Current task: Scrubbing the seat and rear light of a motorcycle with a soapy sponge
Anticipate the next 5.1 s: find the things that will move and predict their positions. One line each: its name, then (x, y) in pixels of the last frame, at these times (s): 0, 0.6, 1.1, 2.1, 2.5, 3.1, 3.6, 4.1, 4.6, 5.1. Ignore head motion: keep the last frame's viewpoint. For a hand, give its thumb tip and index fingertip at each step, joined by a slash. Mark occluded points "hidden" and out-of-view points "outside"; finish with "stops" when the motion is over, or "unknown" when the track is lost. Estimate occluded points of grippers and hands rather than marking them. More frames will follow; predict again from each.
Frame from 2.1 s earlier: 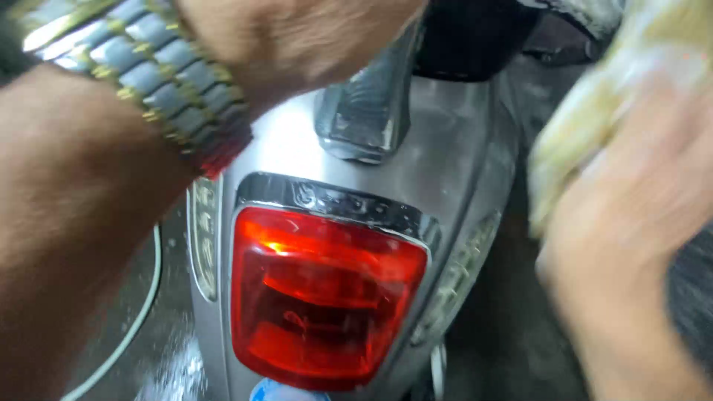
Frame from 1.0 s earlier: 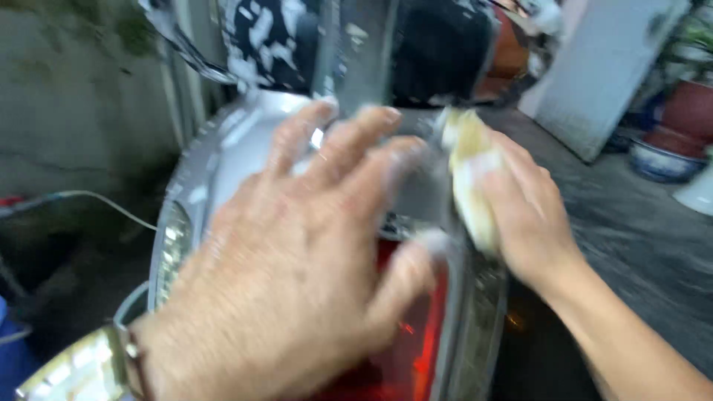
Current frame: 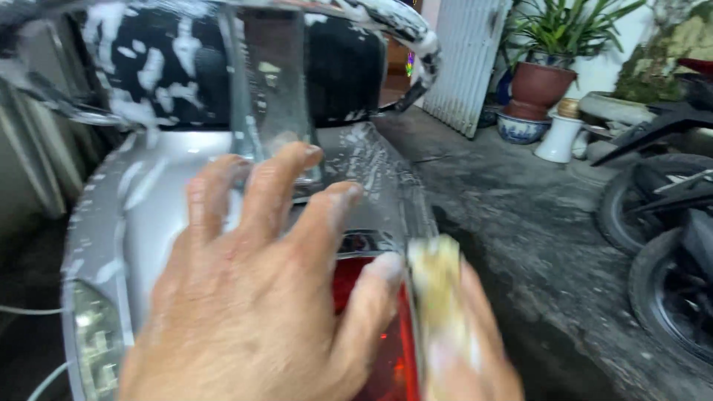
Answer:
yellow soapy sponge: (440, 301) (403, 169) (409, 289) (459, 252) (444, 291) (393, 283) (172, 222) (140, 161) (99, 194) (165, 242)
left hand: (395, 268)/(351, 191) (381, 273)/(340, 218) (378, 263)/(337, 232) (397, 271)/(366, 249) (389, 268)/(360, 219) (515, 353)/(429, 174) (181, 241)/(122, 196) (117, 170)/(113, 138) (82, 213)/(88, 200) (172, 261)/(119, 177)
right hand: (450, 313)/(436, 268) (404, 164)/(389, 160) (407, 165)/(390, 174) (481, 226)/(451, 214) (463, 324)/(451, 259) (353, 323)/(286, 260) (351, 247)/(334, 168) (308, 268)/(318, 135) (313, 261)/(310, 138) (328, 252)/(312, 144)

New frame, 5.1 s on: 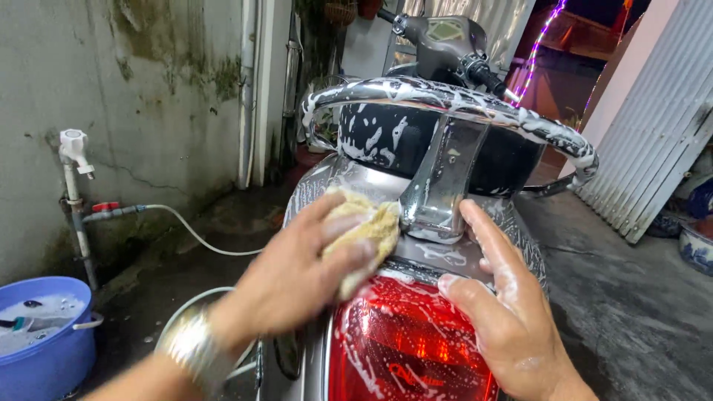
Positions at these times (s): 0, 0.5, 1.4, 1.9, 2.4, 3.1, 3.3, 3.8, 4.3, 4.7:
yellow soapy sponge: (362, 234) (352, 218) (351, 204) (324, 251) (423, 291) (473, 366) (477, 372) (477, 349) (461, 352) (475, 342)
left hand: (372, 246)/(347, 189) (353, 200)/(338, 223) (338, 200)/(340, 189) (318, 276)/(320, 238) (426, 260)/(398, 282) (481, 387)/(471, 288) (492, 394)/(483, 299) (467, 358)/(475, 288) (457, 311)/(445, 262) (469, 357)/(466, 298)
right hand: (453, 281)/(464, 205) (449, 280)/(460, 208) (452, 281)/(467, 207) (456, 286)/(465, 210) (482, 274)/(480, 212) (466, 391)/(470, 298) outside/(477, 318) (456, 372)/(472, 282) (471, 325)/(456, 275) (487, 363)/(478, 325)

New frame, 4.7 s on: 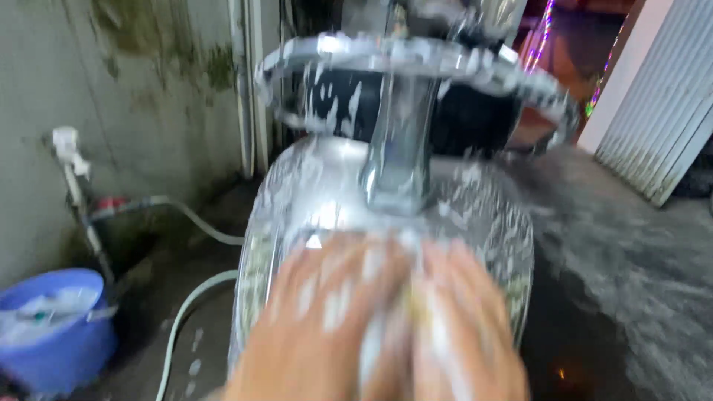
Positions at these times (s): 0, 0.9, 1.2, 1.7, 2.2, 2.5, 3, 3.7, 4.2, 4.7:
yellow soapy sponge: (414, 303) (397, 309) (432, 253) (471, 192) (457, 213) (491, 227) (494, 318) (503, 265) (493, 291) (479, 368)
left hand: (406, 318)/(407, 259) (389, 267)/(391, 218) (473, 262)/(448, 254) (414, 255)/(404, 208) (419, 254)/(404, 247) (441, 266)/(413, 254) (445, 264)/(415, 252) (448, 261)/(423, 255) (450, 261)/(428, 263) (456, 260)/(434, 260)
right hand: (422, 323)/(422, 286) (414, 284)/(410, 228) (485, 273)/(457, 232) (471, 181)/(483, 151) (469, 207)/(461, 179) (510, 224)/(500, 200) (519, 322)/(523, 284) (518, 253)/(495, 239) (516, 292)/(531, 243) (509, 271)/(530, 229)

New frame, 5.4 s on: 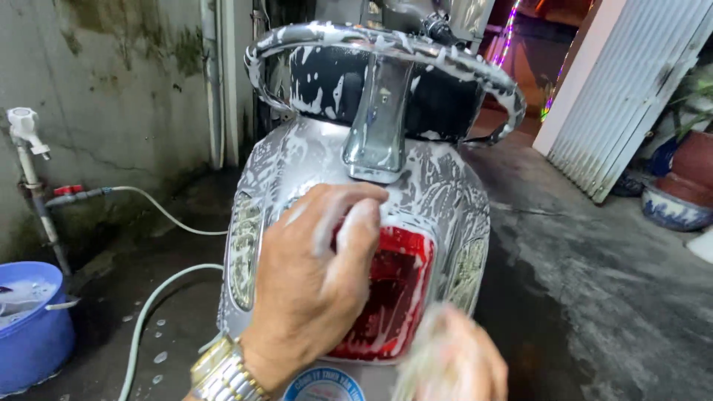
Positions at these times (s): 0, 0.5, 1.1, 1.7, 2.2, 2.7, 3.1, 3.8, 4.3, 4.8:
yellow soapy sponge: (426, 356) (378, 210) (276, 180) (275, 180) (305, 189) (224, 295) (233, 272) (246, 240) (264, 219) (327, 232)
left hand: (365, 208)/(383, 203) (359, 271)/(357, 152) (264, 184)/(274, 166) (265, 186)/(271, 162) (299, 182)/(322, 177) (295, 315)/(235, 262) (235, 311)/(205, 327) (240, 250)/(246, 212) (253, 228)/(265, 198) (392, 241)/(388, 232)
right hand: (442, 352)/(443, 313) (311, 242)/(306, 194) (353, 332)/(388, 202) (354, 300)/(383, 216) (370, 301)/(392, 220) (361, 285)/(375, 214) (358, 289)/(372, 218) (369, 290)/(375, 230) (358, 284)/(424, 194) (433, 268)/(440, 201)

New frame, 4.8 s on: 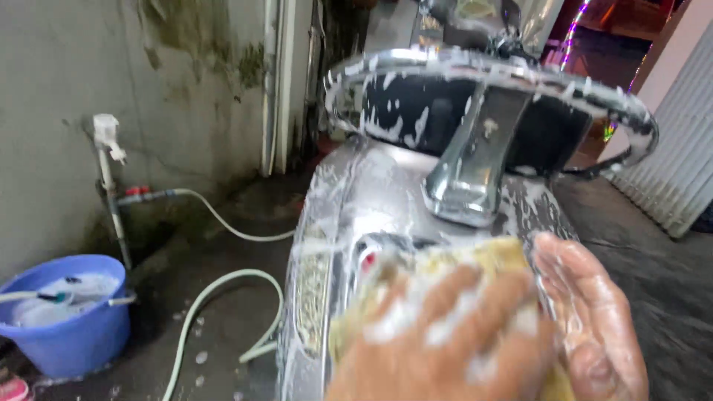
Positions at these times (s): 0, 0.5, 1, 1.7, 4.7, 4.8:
yellow soapy sponge: (451, 295) (484, 307) (542, 309) hidden hidden hidden
left hand: (551, 323)/(539, 308) (561, 369)/(540, 303) outside/(620, 331) (566, 347)/(555, 281) outside/(597, 252) (649, 374)/(560, 208)
right hand: (590, 355)/(564, 251) (622, 355)/(577, 266) (608, 380)/(554, 277) (524, 307)/(510, 211) unknown

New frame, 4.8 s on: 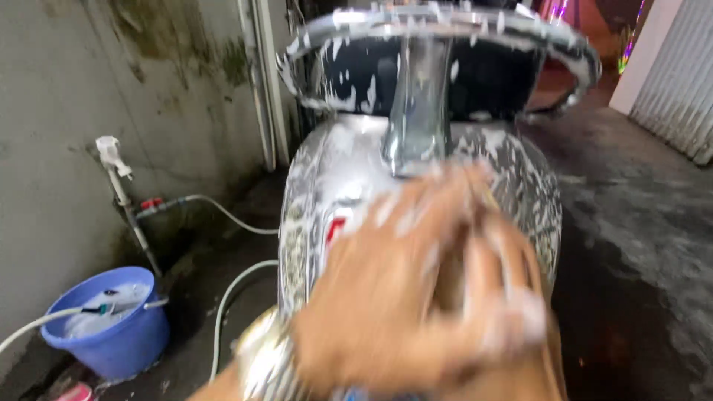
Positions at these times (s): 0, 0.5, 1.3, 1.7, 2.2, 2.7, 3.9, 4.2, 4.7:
yellow soapy sponge: hidden (479, 172) (492, 186) (486, 211) (524, 214) (563, 210) (526, 313) (541, 342) outside
left hand: (524, 293)/(487, 153) (434, 246)/(397, 169) (424, 243)/(380, 178) (423, 232)/(384, 169) (415, 235)/(411, 211) (429, 237)/(426, 222) unknown

